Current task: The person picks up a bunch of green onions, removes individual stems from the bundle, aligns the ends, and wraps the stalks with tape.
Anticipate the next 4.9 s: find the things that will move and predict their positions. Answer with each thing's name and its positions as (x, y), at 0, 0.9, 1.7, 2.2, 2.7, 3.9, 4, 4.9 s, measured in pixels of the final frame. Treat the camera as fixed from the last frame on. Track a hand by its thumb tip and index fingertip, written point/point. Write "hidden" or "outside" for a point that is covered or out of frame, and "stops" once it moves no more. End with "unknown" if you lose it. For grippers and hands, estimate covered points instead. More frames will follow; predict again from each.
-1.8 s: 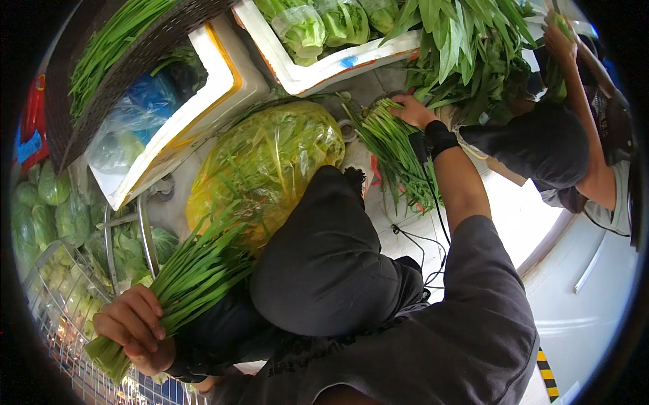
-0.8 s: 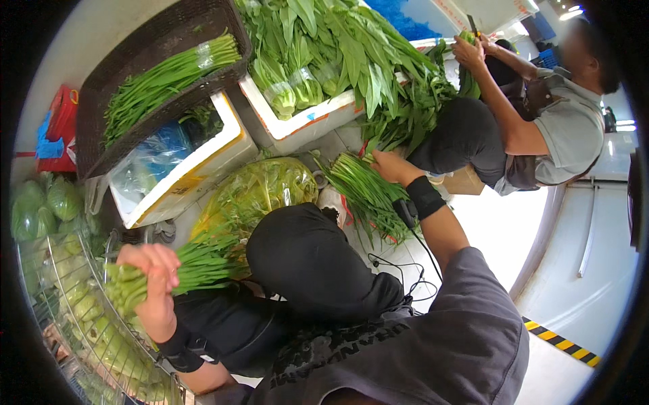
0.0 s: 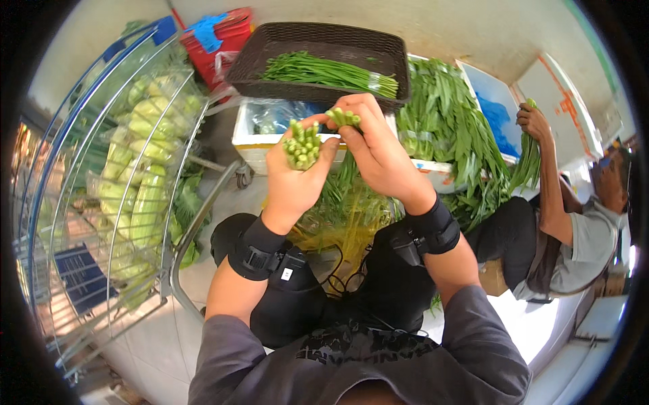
large bunch of green onions: (306, 154) (313, 157) (319, 157) (326, 158) (321, 162) (316, 178) (317, 175) (322, 174)
small handful of green onion stalks: (345, 119) (336, 129) (337, 127) (343, 136) (350, 146) hidden hidden (376, 151)
left hand: (334, 142)/(326, 120) (331, 157)/(328, 152) (341, 153)/(334, 147) (343, 158)/(337, 153) (346, 164)/(341, 160) (344, 190)/(345, 179) (346, 182)/(346, 173) (343, 182)/(346, 174)
right hand: (344, 130)/(337, 118) (332, 138)/(316, 134) (335, 137)/(333, 123) (350, 128)/(352, 122) (361, 125)/(353, 118) (348, 176)/(342, 149) (350, 168)/(347, 145) (349, 175)/(346, 158)

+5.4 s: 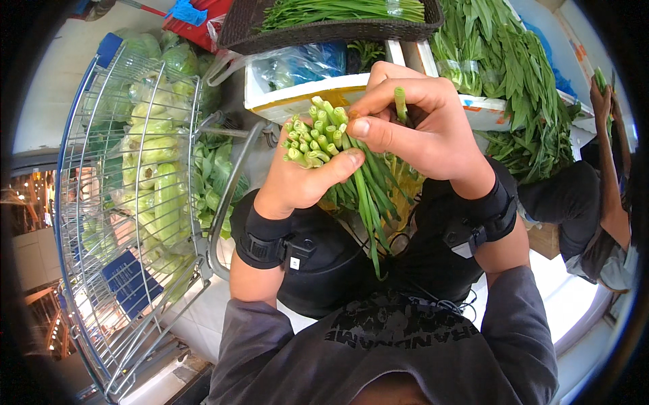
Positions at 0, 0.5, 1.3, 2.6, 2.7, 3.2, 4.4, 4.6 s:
large bunch of green onions: (330, 144) (335, 151) (329, 156) (335, 138) (335, 137) (326, 132) (305, 120) (303, 119)
small handful of green onion stalks: (402, 106) (422, 92) (426, 100) (448, 71) (446, 71) (410, 100) (384, 85) (392, 95)
left hand: (359, 155)/(356, 136) (359, 164)/(365, 148) (356, 170)/(364, 156) (368, 137)/(363, 129) (367, 135)/(363, 128) (363, 131)/(357, 117) (339, 110)/(345, 108) (337, 109)/(344, 110)
right hand: (353, 129)/(354, 121) (370, 103)/(373, 100) (367, 116)/(355, 94) (395, 55)/(391, 80) (393, 60)/(390, 84) (353, 123)/(346, 104) (374, 79)/(367, 82) (378, 71)/(368, 81)

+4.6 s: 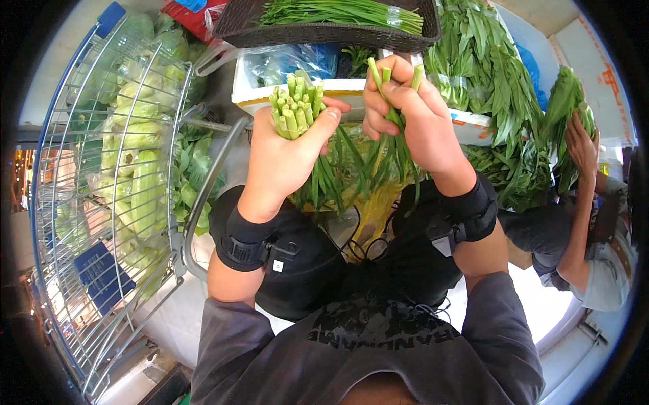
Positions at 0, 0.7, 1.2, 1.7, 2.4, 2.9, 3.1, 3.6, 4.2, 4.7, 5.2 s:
large bunch of green onions: (300, 115) (304, 117) (306, 118) (328, 133) (308, 121) (317, 126) (314, 127) (339, 137) (321, 133) (317, 138) (326, 130)
small handful of green onion stalks: (393, 101) (416, 98) (417, 99) (401, 109) (398, 109) (413, 103) (409, 108) (419, 95) (418, 102) (426, 96) (419, 105)
left hand: (336, 109)/(341, 111) (339, 111)/(344, 112) (340, 114)/(347, 115) (360, 142)/(358, 130) (351, 118)/(351, 107) (358, 125)/(356, 112) (356, 126)/(357, 116) (368, 141)/(367, 130) (360, 133)/(364, 126) (352, 133)/(372, 136) (360, 130)/(364, 122)
right hand: (383, 76)/(372, 85) (425, 45)/(414, 103) (417, 55)/(418, 96) (350, 124)/(342, 105) (355, 105)/(355, 100) (363, 99)/(359, 99) (359, 104)/(354, 99) (375, 74)/(368, 101) (366, 99)/(356, 97) (377, 96)/(374, 92) (367, 107)/(356, 93)

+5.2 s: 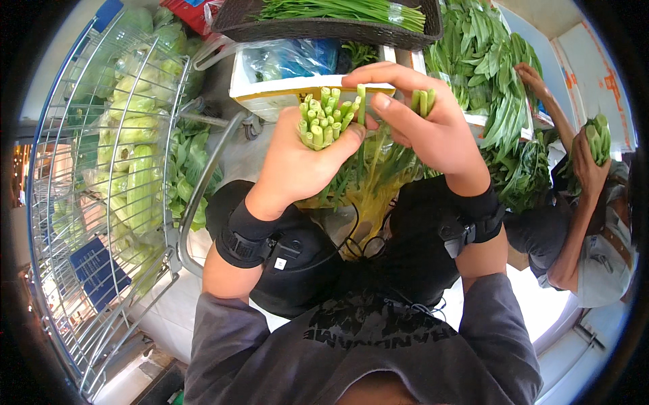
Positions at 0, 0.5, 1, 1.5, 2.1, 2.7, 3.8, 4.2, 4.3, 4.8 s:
large bunch of green onions: (327, 127) (333, 122) (334, 116) (335, 122) (358, 120) (350, 117) (325, 123) (322, 118) (327, 118) (341, 129)
small handful of green onion stalks: (422, 104) (418, 106) (414, 103) (405, 103) hidden hidden hidden hidden hidden hidden
left hand: (360, 127)/(365, 120) (362, 124)/(351, 107) (362, 120)/(355, 108) (375, 117)/(376, 105) (388, 135)/(374, 100) (376, 123)/(363, 101) (320, 81)/(321, 73) (341, 92)/(327, 79) (350, 98)/(335, 82) (366, 125)/(352, 81)
right hand: (369, 104)/(358, 90) (358, 111)/(350, 92) (357, 113)/(351, 97) (356, 98)/(343, 92) (375, 78)/(337, 85) (392, 62)/(327, 70) (326, 136)/(331, 75) (349, 123)/(345, 70) (366, 101)/(357, 63) (368, 117)/(355, 99)

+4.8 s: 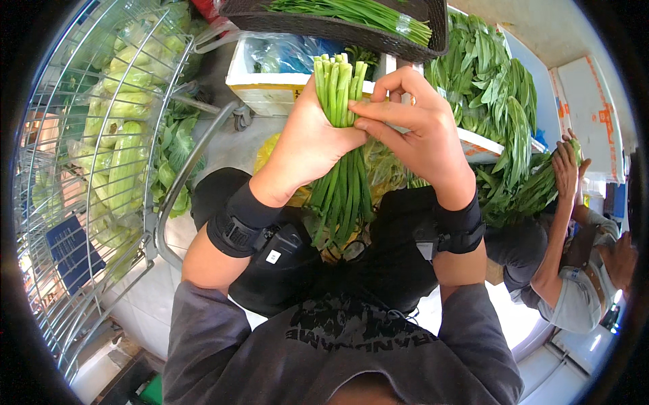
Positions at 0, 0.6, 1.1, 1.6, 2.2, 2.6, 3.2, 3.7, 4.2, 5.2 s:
large bunch of green onions: (342, 130) (350, 133) (350, 136) (353, 136) (356, 137) (361, 118) (359, 117) (352, 117) (374, 126) (352, 176)
left hand: (366, 129)/(359, 84) (374, 137)/(368, 94) (372, 138)/(375, 93) (378, 142)/(377, 99) (376, 140)/(375, 101) (378, 134)/(369, 96) (379, 135)/(369, 96) (378, 129)/(368, 89) (393, 144)/(386, 95) (380, 119)/(375, 92)
right hand: (371, 122)/(362, 103) (378, 112)/(380, 98) (377, 118)/(382, 92) (387, 103)/(388, 86) (405, 84)/(408, 73) (419, 81)/(413, 75) (411, 88)/(407, 84) (407, 91)/(400, 87) (360, 161)/(358, 59) (331, 118)/(337, 80)

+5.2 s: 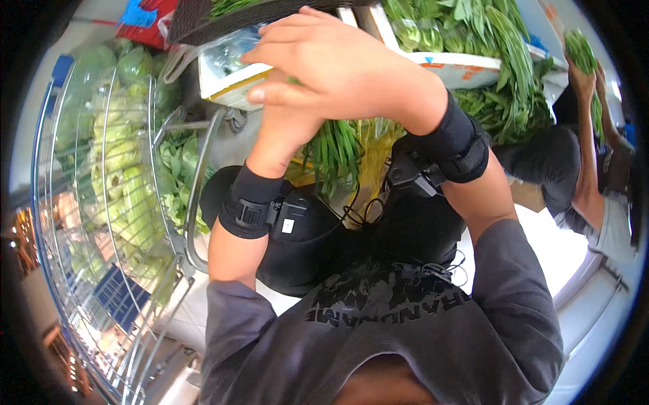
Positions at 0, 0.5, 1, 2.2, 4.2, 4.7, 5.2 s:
large bunch of green onions: (327, 140) (322, 105) (303, 99) (280, 107) (269, 97) (253, 109) (253, 112)
single green onion stalk: hidden hidden hidden hidden hidden (471, 135) (491, 132)
left hand: (331, 74)/(314, 50) (278, 85)/(280, 70) (231, 56)/(225, 78) (205, 91)/(193, 106) (208, 80)/(204, 88) (205, 80)/(205, 85) (201, 80)/(202, 84)
right hand: (261, 97)/(261, 60) (527, 68)/(510, 52) (438, 136)/(442, 132) (430, 138)/(434, 127) (457, 132)/(460, 128) (466, 130)/(468, 127) (480, 126)/(482, 120)

